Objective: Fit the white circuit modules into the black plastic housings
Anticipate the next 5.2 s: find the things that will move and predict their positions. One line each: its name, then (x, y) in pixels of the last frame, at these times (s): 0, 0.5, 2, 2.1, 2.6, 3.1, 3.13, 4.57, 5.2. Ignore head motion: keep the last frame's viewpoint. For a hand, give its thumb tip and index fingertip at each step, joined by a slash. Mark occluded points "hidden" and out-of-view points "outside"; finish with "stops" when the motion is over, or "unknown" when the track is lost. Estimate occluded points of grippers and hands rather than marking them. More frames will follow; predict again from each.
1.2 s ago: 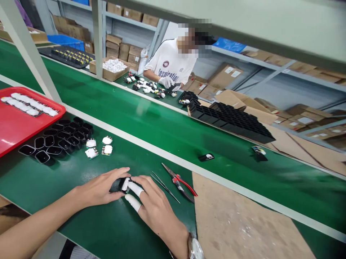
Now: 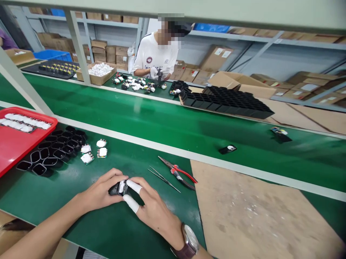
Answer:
black plastic housing: (117, 189) (120, 187) (116, 179) (115, 179) (111, 181) (113, 183) (112, 183) (124, 138) (127, 129)
white circuit module: (122, 188) (126, 185) (130, 176) (127, 179) (115, 183) (118, 183) (118, 182) (126, 136) (128, 127)
metal tweezers: (165, 180) (165, 180) (165, 180) (165, 180) (165, 180) (165, 180) (165, 180) (163, 178) (162, 188)
left hand: (123, 194)/(129, 179) (121, 191)/(130, 175) (120, 186)/(122, 171) (120, 186)/(122, 169) (118, 187)/(123, 167) (120, 189)/(125, 168) (120, 189)/(124, 167) (123, 141)/(122, 142) (150, 181)/(154, 182)
right hand: (130, 196)/(125, 183) (130, 192)/(124, 183) (139, 182)/(133, 172) (138, 186)/(132, 173) (133, 190)/(126, 172) (131, 192)/(126, 172) (131, 192)/(126, 172) (168, 184)/(158, 176) (164, 191)/(155, 183)

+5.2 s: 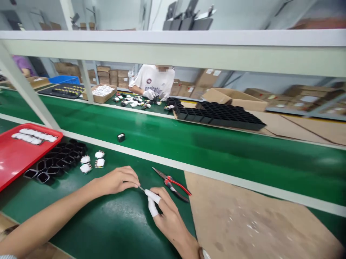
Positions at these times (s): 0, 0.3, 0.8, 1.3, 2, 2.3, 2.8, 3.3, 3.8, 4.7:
black plastic housing: (44, 178) (44, 178) (42, 182) (75, 197) (109, 186) (112, 184) (109, 187) (108, 192) (107, 192) (108, 186)
white circuit module: (100, 163) (100, 163) (100, 163) (117, 184) (123, 188) (122, 185) (122, 186) (113, 192) (112, 191) (110, 184)
metal tweezers: (150, 196) (150, 192) (161, 195) stops
left hand: (140, 189)/(144, 191) (112, 181)/(114, 184) (46, 187)/(45, 185) (71, 206)/(74, 205) (115, 195)/(116, 173) (117, 197)/(118, 177) (115, 194)/(115, 172) (114, 197)/(117, 177) (114, 199)/(118, 178) (113, 197)/(117, 197)
right hand: (153, 199)/(145, 191) (154, 203)/(149, 195) (114, 182)/(109, 172) (120, 187)/(116, 179) (131, 193)/(126, 183) (130, 189)/(127, 179) (130, 193)/(130, 180) (127, 198)/(119, 186) (126, 200)/(118, 193) (122, 198)/(116, 188)

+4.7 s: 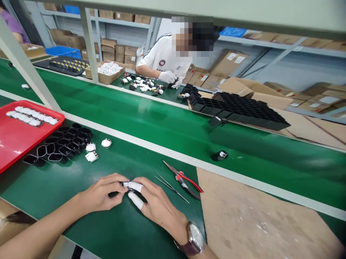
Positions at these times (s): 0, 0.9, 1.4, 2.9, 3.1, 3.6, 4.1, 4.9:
black plastic housing: (125, 189) (292, 188) stops
white circuit module: (128, 186) (300, 187) stops
black plastic housing: (55, 158) (55, 158) (54, 161) (127, 176) (128, 173) (121, 181) (115, 189) (111, 192)
white circuit module: (91, 156) (91, 156) (89, 159) (138, 188) (137, 188) (135, 188) (122, 193) (121, 188)
left hand: (123, 192)/(128, 193) (115, 123)/(115, 115) (61, 165)/(59, 160) (117, 178)/(135, 172) (121, 179)/(133, 164) (125, 185)/(130, 164) (124, 189)/(131, 170) (121, 192)/(129, 190)
right hand: (133, 194)/(127, 184) (157, 200)/(148, 190) (98, 171)/(90, 162) (138, 196)/(142, 177) (145, 198)/(135, 181) (147, 190)/(141, 179) (138, 193)/(131, 187) (133, 193)/(128, 187)

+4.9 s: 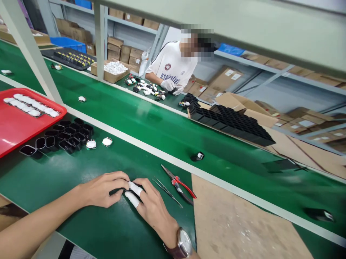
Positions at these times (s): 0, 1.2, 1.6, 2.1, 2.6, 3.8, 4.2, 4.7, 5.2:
black plastic housing: (119, 190) (138, 129) stops
white circuit module: (129, 187) (139, 126) stops
black plastic housing: (66, 147) hidden (60, 150) (99, 176) (123, 178) (122, 183) (121, 183) (121, 185) (129, 181)
white circuit module: (107, 142) (107, 142) (105, 142) (130, 178) (133, 197) (133, 186) (130, 186) (126, 183) (132, 182)
left hand: (121, 190)/(129, 190) (102, 122)/(102, 118) (67, 154)/(68, 148) (101, 183)/(100, 184) (119, 184)/(133, 167) (120, 187)/(133, 176) (119, 185)/(132, 177) (121, 190)/(135, 177) (124, 186)/(129, 188)
right hand: (133, 193)/(129, 186) (141, 189)/(135, 179) (112, 152)/(101, 143) (131, 183)/(130, 174) (141, 205)/(130, 193) (139, 195)/(139, 177) (138, 193)/(132, 176) (134, 196)/(130, 179) (133, 192)/(131, 181)

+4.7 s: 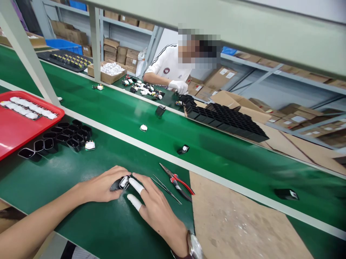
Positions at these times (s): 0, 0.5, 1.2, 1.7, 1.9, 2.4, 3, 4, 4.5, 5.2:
black plastic housing: (120, 184) (128, 179) (151, 194) (163, 197) (165, 195) (194, 181) (231, 168) stops
white circuit module: (125, 182) (132, 179) (154, 192) (166, 194) (168, 193) (189, 176) (235, 167) stops
black plastic housing: (74, 146) (74, 146) (74, 146) (74, 146) (74, 146) (74, 146) hidden hidden (72, 147) (124, 177)
white circuit module: (143, 127) (143, 127) (143, 127) (143, 127) (143, 127) (143, 127) (143, 127) (135, 182) (135, 182) (144, 186)
white circuit module: (59, 99) (59, 99) (59, 99) (59, 99) (59, 99) (59, 99) (103, 116) (119, 153) stops
left hand: (120, 189)/(134, 177) (123, 185)/(128, 187) (132, 190)/(134, 189) (132, 191)/(137, 190) (133, 192)/(138, 193) (133, 157)/(126, 154) (117, 122)/(117, 112) (96, 149)/(95, 142) (79, 147)/(73, 147) (124, 189)/(128, 168)
right hand: (133, 194)/(129, 178) (133, 191)/(130, 180) (140, 195)/(136, 180) (141, 195)/(136, 185) (146, 191)/(146, 174) (148, 187)/(142, 177) (187, 161)/(185, 150) (138, 186)/(132, 174) (138, 187)/(132, 183) (143, 188)/(141, 177)

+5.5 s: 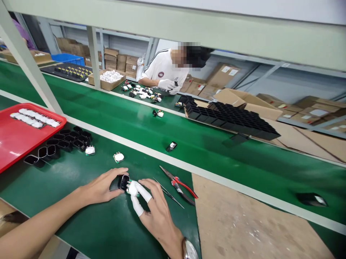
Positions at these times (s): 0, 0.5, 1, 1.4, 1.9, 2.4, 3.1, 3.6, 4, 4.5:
black plastic housing: (123, 183) (116, 186) (122, 189) (122, 191) (123, 191) (119, 196) (118, 193) (123, 193) stops
white circuit module: (132, 188) (129, 189) (131, 192) (133, 191) (132, 190) (128, 194) (123, 190) (123, 191) stops
metal tweezers: (170, 195) (170, 195) (170, 195) (170, 195) (170, 195) (170, 195) (170, 195) (164, 193) (148, 200) (146, 199)
left hand: (121, 190)/(128, 170) (120, 199)/(127, 180) (125, 196)/(131, 181) (124, 196)/(134, 181) (126, 201)/(135, 184) (122, 199)/(134, 190) (120, 198)/(130, 194) (126, 205)/(131, 190) (126, 201)/(130, 193) (126, 202)/(130, 193)
right hand: (139, 195)/(135, 186) (137, 196)/(135, 187) (137, 200)/(133, 199) (139, 200)/(132, 199) (134, 202)/(131, 197) (129, 203)/(127, 194) (132, 202)/(124, 194) (163, 194)/(159, 183) (150, 205)/(144, 207) (145, 201)/(138, 201)

